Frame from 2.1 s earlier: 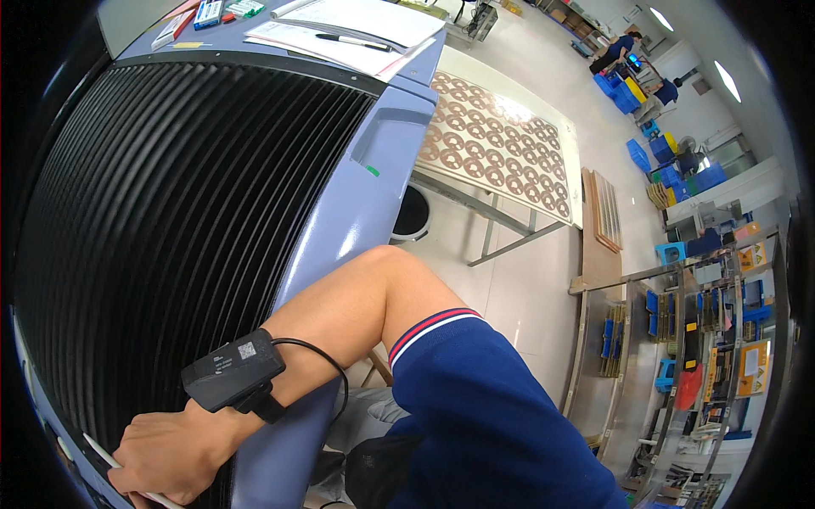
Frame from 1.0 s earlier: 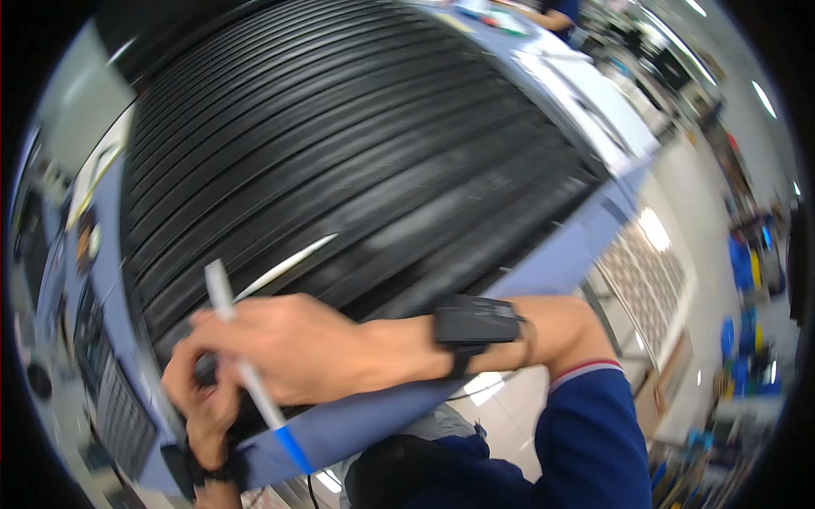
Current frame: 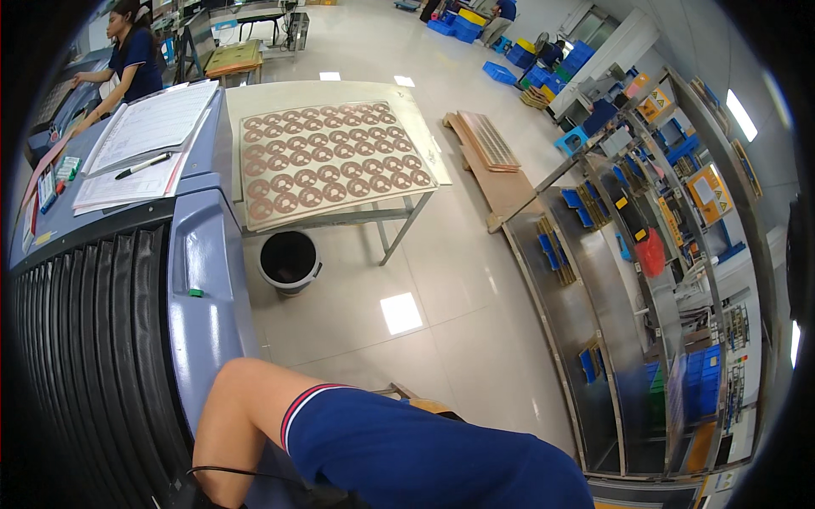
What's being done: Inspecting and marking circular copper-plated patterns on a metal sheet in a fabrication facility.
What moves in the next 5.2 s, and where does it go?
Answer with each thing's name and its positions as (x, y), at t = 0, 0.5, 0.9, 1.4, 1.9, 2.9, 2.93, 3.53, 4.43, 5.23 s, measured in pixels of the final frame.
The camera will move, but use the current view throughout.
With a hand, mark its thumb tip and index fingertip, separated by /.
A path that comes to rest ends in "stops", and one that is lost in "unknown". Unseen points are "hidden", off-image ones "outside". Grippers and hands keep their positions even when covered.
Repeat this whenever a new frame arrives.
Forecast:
white marker with blue cap: outside outside outside outside outside outside outside outside outside (110, 482)

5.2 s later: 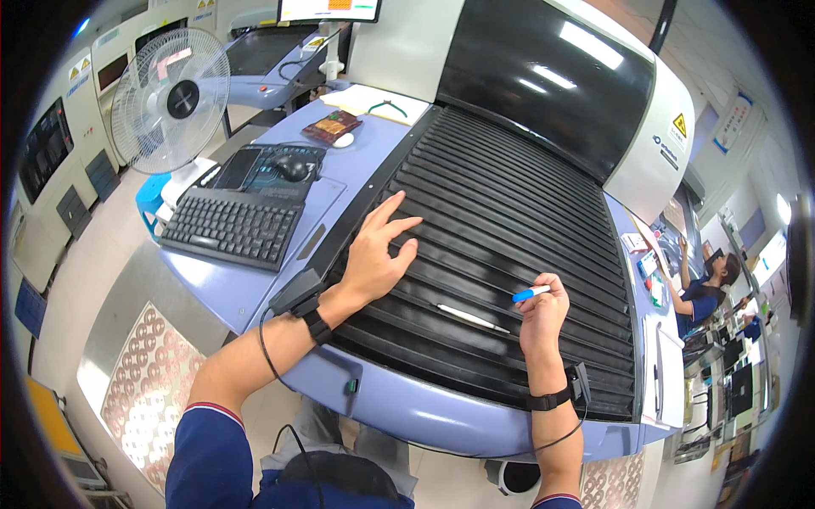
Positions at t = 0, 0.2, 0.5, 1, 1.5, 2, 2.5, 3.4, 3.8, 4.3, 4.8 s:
white marker with blue cap: (535, 291) (533, 294) (541, 294) (575, 267) (532, 286) (649, 201) (587, 263) (519, 323) (513, 320) (508, 318) (537, 321)
sheet with copper circle patterns: hidden hidden (491, 144) (491, 144) (457, 220) (556, 160) (462, 208) (492, 226) (502, 230) (513, 232) (525, 199)
left hand: (412, 244)/(418, 219) (415, 248)/(420, 222) (414, 240)/(405, 237) (409, 237)/(397, 212) (427, 233)/(413, 215) (435, 227)/(424, 200) (409, 223)/(404, 192) (394, 263)/(383, 237) (350, 253)/(338, 222) (258, 234)/(258, 217) (456, 340)/(471, 327)
right hand: (527, 304)/(534, 280) (528, 305)/(536, 280) (533, 304)/(541, 280) (572, 276)/(584, 261) (518, 282)/(527, 263) (624, 190)/(616, 188) (535, 249)/(511, 253) (503, 311)/(522, 289) (499, 313)/(515, 291) (498, 313)/(512, 294) (503, 309)/(491, 280)

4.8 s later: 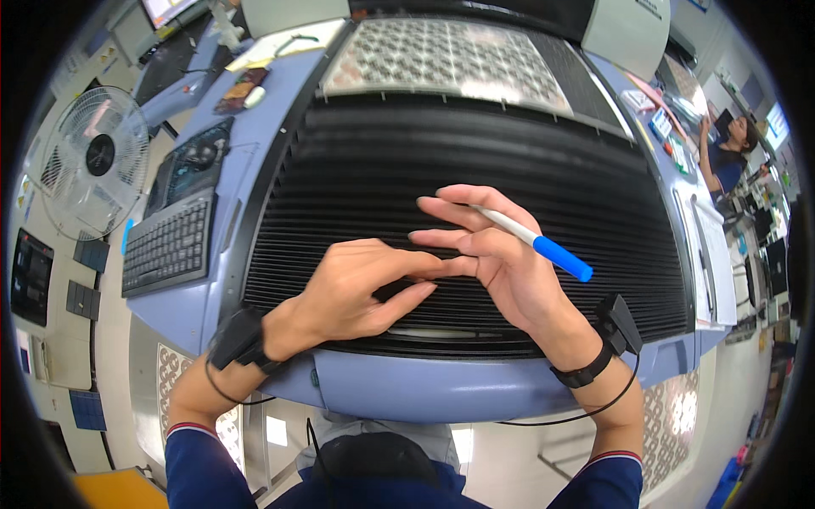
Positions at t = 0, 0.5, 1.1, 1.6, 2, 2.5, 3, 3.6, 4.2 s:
white marker with blue cap: (528, 237) (527, 258) (498, 303) (502, 298) (517, 278) (523, 271) (524, 267) (526, 254) (518, 267)
left hand: (421, 289)/(433, 268) (424, 312)/(425, 298) (417, 345)/(435, 326) (400, 364)/(440, 342) (403, 357)/(432, 334) (422, 328)/(432, 313) (425, 326)/(429, 311) (423, 323)/(430, 309) (434, 329)/(438, 315)
right hand: (467, 235)/(443, 192) (461, 271)/(429, 231) (448, 320)/(408, 250) (454, 330)/(404, 254) (460, 310)/(418, 235) (460, 305)/(416, 233) (468, 298)/(419, 233) (481, 294)/(432, 231) (471, 301)/(428, 244)

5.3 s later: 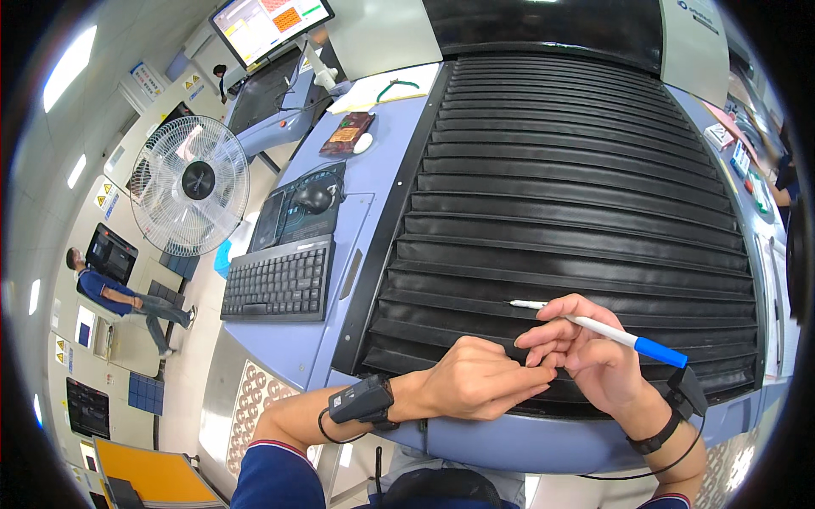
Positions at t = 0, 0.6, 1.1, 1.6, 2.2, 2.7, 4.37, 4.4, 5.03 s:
white marker with blue cap: (615, 335) (618, 335) (635, 314) (627, 313) (613, 318) (617, 308) (651, 287) (635, 322) (668, 402)
sheet with copper circle patterns: hidden hidden hidden hidden hidden hidden (511, 140) (499, 154) (410, 298)
left hand: (535, 389)/(548, 374) (541, 382)/(548, 370) (526, 338)/(515, 341) (524, 336)/(519, 336) (513, 338)/(514, 337) (509, 314)/(504, 317) (466, 260)/(374, 206) (470, 294)/(357, 221) (297, 403)/(282, 363)
right hand: (573, 363)/(542, 312) (578, 367)/(544, 315) (590, 336)/(565, 288) (583, 331)/(557, 290) (570, 338)/(547, 299) (575, 324)/(551, 290) (628, 260)/(634, 233) (610, 289)/(619, 257) (619, 388)/(616, 382)

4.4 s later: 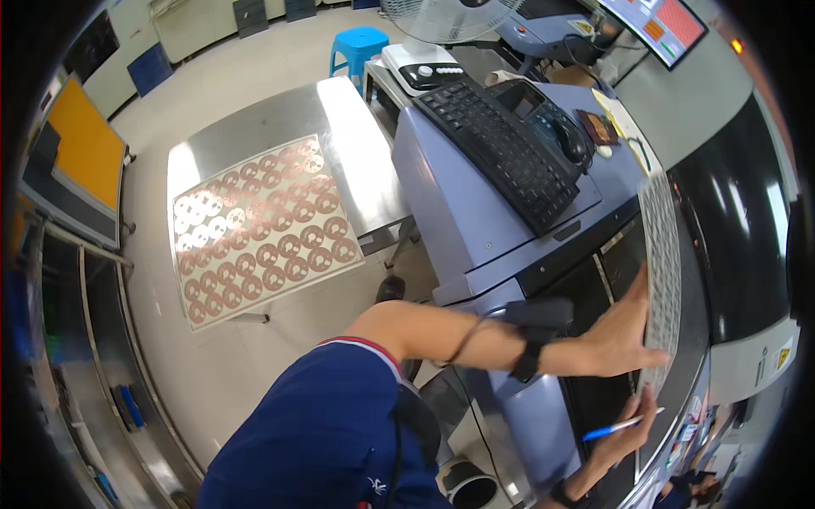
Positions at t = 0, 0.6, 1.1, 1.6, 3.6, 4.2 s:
white marker with blue cap: (624, 424) (600, 478) (591, 471) (595, 473) (607, 483) outside
sheet with copper circle patterns: (662, 280) (534, 265) (527, 261) (535, 267) (277, 229) (277, 229)
left hand: (662, 351)/(660, 256) (438, 258)/(448, 207) (422, 231)/(429, 214) (446, 255)/(455, 199) (259, 295)/(269, 306) (290, 306)/(288, 291)
right hand: (636, 398)/(648, 390) (596, 446)/(594, 442) (587, 441)/(587, 441) (587, 443)/(587, 444) (613, 465)/(608, 461) (608, 507)/(612, 498)

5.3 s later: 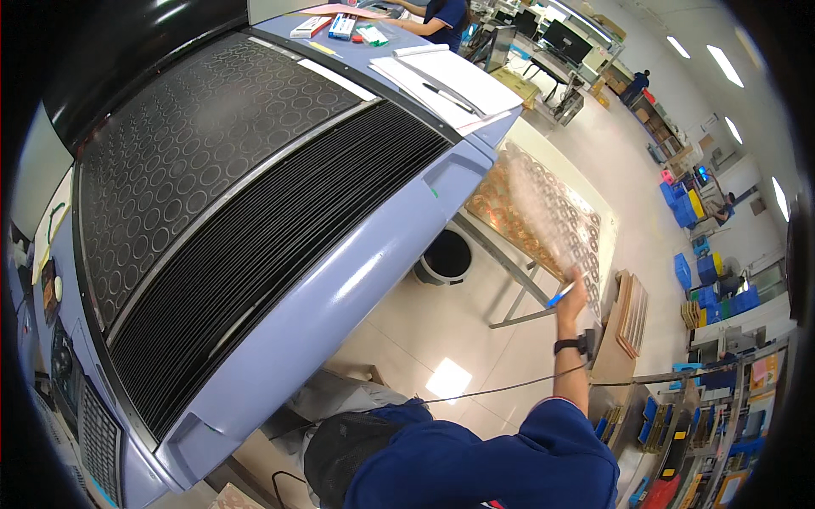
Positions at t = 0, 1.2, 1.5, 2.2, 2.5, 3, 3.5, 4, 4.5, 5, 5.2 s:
white marker with blue cap: (567, 290) (417, 334) (398, 310) (235, 134) (188, 225) (209, 254) (204, 257) (207, 255) (201, 258) (200, 269) (202, 291)
sheet with copper circle patterns: (554, 216) (296, 19) (202, 61) (150, 162) (108, 204) (136, 195) (137, 193) (149, 185) (141, 184) (151, 177) (146, 183)
left hand: outside (140, 453)/(140, 449) (141, 454)/(144, 449) (148, 452)/(152, 448) (152, 462)/(154, 456) (149, 463)/(149, 457) (138, 420)/(123, 409) (130, 340)/(116, 332) (115, 375)/(98, 366) (101, 447)/(94, 444) (126, 366)/(114, 349)
right hand: (571, 280)/(571, 269) (382, 245)/(368, 201) (326, 215)/(308, 187) (194, 159)/(193, 155) (151, 244)/(148, 239) (188, 253)/(191, 226) (188, 263)/(195, 229) (192, 259)/(196, 229) (190, 268)/(196, 236) (189, 276)/(195, 240) (187, 294)/(176, 264)

